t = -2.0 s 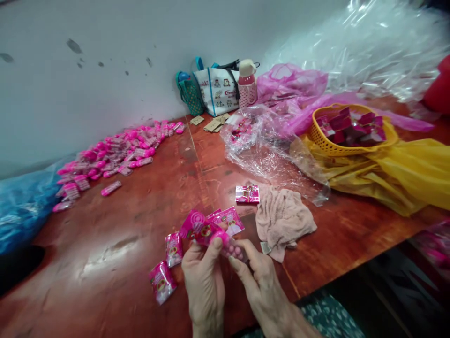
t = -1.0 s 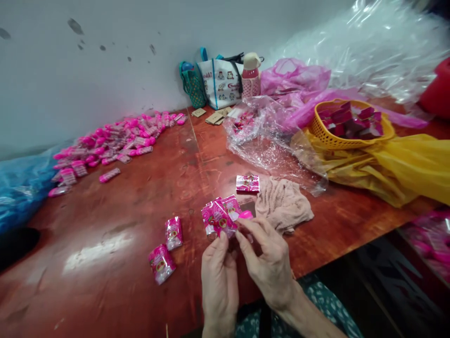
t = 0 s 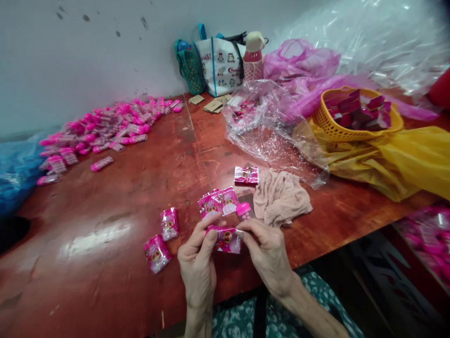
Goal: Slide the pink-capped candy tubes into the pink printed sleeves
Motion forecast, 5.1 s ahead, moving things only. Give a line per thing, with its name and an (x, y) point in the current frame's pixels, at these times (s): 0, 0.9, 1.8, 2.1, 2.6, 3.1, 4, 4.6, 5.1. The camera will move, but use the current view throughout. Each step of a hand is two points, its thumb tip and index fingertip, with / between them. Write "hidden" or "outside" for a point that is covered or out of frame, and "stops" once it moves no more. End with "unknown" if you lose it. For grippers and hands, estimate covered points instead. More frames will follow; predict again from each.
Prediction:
pink-capped candy tube: (245, 214) (244, 211) (236, 234) (237, 235) (237, 237) (233, 228) (229, 238) (238, 232) (248, 233)
pink printed sleeve: (225, 240) (207, 232) (212, 234) (214, 234) (215, 235) (210, 216) (219, 213) (256, 212) (263, 210)
left hand: (217, 230)/(219, 221) (190, 230)/(191, 227) (197, 229)/(201, 225) (199, 226)/(201, 224) (204, 224)/(207, 222) (217, 222)/(212, 218) (221, 226)/(229, 225) (247, 233)/(247, 230) (254, 237)/(255, 232)
right hand: (239, 231)/(232, 236) (244, 222)/(254, 217) (243, 231)/(244, 239) (245, 230)/(247, 239) (243, 231)/(246, 240) (239, 228)/(238, 230) (240, 237)/(233, 242) (245, 222)/(245, 224) (249, 218)/(245, 223)

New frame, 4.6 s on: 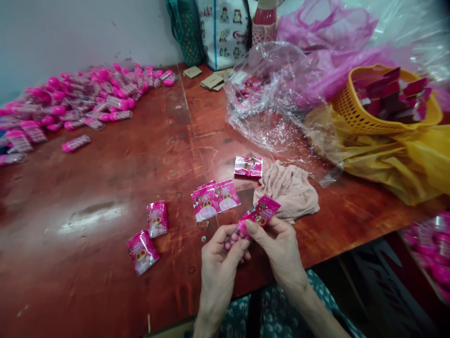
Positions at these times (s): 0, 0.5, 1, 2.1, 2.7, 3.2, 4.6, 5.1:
pink-capped candy tube: (237, 236) (250, 237) (240, 230) (247, 234) (248, 230) (238, 231) (235, 228) (234, 245)
pink printed sleeve: (261, 213) (269, 212) (246, 203) (258, 214) (256, 209) (223, 210) (230, 209) (221, 226)
left hand: (248, 238)/(247, 233) (256, 243)/(257, 236) (243, 233)/(243, 227) (252, 235)/(237, 219) (245, 231)/(242, 215) (227, 216)/(231, 221) (233, 224)/(247, 224) (214, 223)/(208, 213)
right hand: (247, 225)/(246, 226) (252, 221)/(246, 225) (250, 220)/(245, 236) (238, 225)/(241, 239) (248, 218)/(245, 235) (236, 237)/(235, 251) (238, 234)/(228, 242) (238, 245)/(230, 246)

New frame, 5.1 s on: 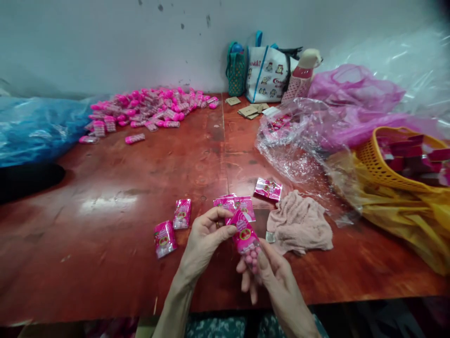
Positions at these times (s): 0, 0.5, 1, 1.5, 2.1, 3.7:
pink-capped candy tube: (250, 252) (250, 245) (251, 241) (250, 242) (243, 242) hidden
pink printed sleeve: (242, 231) (242, 234) (244, 224) (236, 224) (233, 233) hidden
left hand: (237, 227)/(234, 217) (235, 234)/(232, 231) (248, 234)/(252, 228) (243, 233)/(253, 230) (238, 242)/(249, 240) (137, 265)/(135, 245)
right hand: (254, 251)/(244, 252) (257, 244)/(255, 256) (246, 249)/(244, 251) (255, 248)/(245, 250) (241, 248)/(234, 265) (241, 247)/(236, 241)

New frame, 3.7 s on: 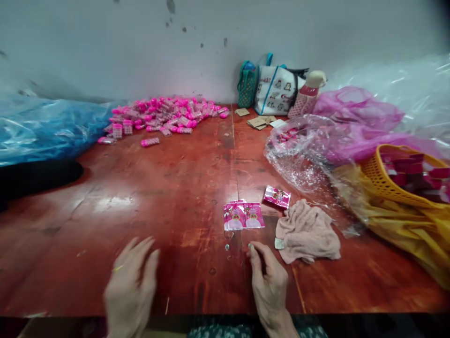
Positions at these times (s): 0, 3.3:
left hand: (154, 261)/(154, 242) (148, 104)/(143, 108)
right hand: (253, 250)/(247, 245) (179, 103)/(185, 105)

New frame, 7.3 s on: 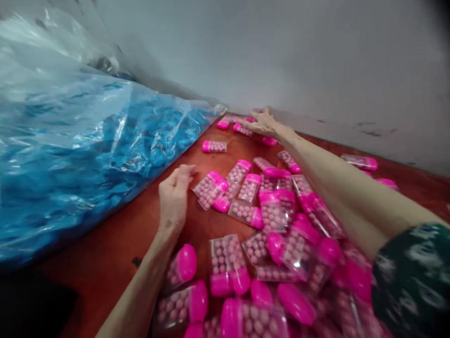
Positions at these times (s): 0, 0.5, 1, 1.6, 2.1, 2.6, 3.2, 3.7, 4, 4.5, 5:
pile of pink-capped candy tubes: (281, 258) (301, 255) (300, 259) (267, 271) (293, 295) (291, 308) (295, 309) outside outside outside hidden
right hand: (241, 124)/(249, 117) (232, 136)/(239, 135) (212, 153)/(212, 146) (259, 165)/(258, 151) (371, 160)/(357, 154) (419, 229)/(389, 203) outside outside unknown

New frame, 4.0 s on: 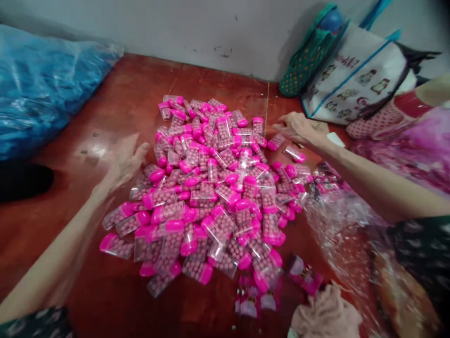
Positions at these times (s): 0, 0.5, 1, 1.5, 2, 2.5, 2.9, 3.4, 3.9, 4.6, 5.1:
pile of pink-capped candy tubes: (207, 192) (213, 181) (217, 215) stops
numbered cardboard tag: (284, 116) (296, 122) stops
beige cloth: (327, 316) (327, 316) (327, 316) (329, 321) outside outside stops
pink-capped candy tube: hidden (272, 276) (272, 276) (272, 276) (272, 276) (284, 272) (293, 284) stops
pink printed sleeve: hidden hidden hidden hidden hidden hidden hidden (261, 309) (263, 327) outside outside

